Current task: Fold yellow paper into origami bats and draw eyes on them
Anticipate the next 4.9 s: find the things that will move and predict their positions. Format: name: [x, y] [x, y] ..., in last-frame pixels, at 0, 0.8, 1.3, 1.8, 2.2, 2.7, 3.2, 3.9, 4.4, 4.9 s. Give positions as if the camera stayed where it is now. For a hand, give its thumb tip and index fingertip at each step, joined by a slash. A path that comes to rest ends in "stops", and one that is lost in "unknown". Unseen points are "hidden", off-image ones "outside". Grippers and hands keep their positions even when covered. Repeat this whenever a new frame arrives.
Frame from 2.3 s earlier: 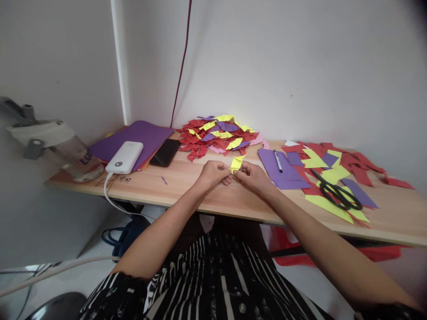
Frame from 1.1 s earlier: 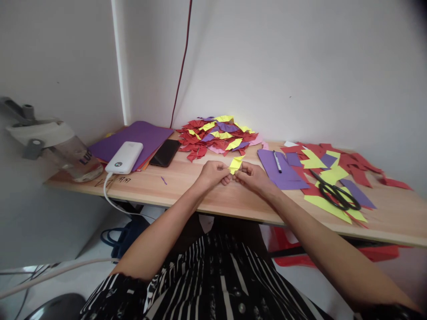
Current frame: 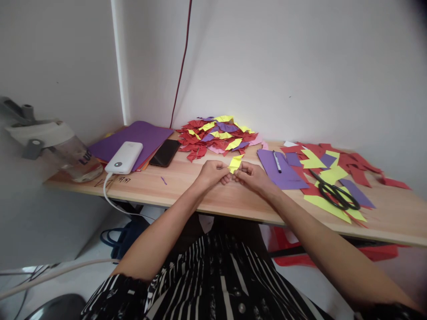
left hand: [229, 172]/[230, 175] [229, 173]/[230, 175] [226, 171]/[228, 169] [237, 170]/[231, 172] [232, 169]/[229, 170] [221, 163]/[222, 164] [221, 158]/[220, 160] [235, 169]/[230, 155] [227, 165]/[227, 159] [225, 165]/[226, 158]
right hand: [235, 174]/[237, 175] [234, 175]/[236, 175] [237, 168]/[239, 170] [236, 167]/[237, 166] [235, 168]/[237, 167] [238, 164]/[240, 167] [238, 166]/[240, 168] [236, 166]/[237, 168] [236, 168]/[237, 166] [241, 164]/[243, 169]

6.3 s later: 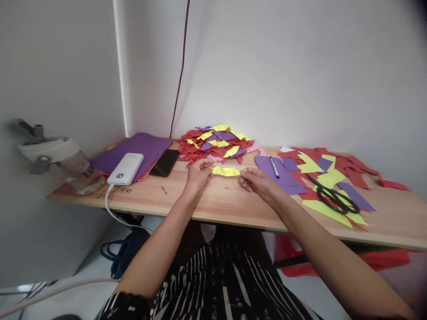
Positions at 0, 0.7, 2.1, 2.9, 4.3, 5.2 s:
white pen with black cap: [274, 168] [274, 168] hidden [246, 162] [244, 164] [244, 165]
left hand: [215, 169]/[214, 164] [220, 174]/[221, 169] [220, 169]/[224, 170] [220, 172]/[225, 175] stops

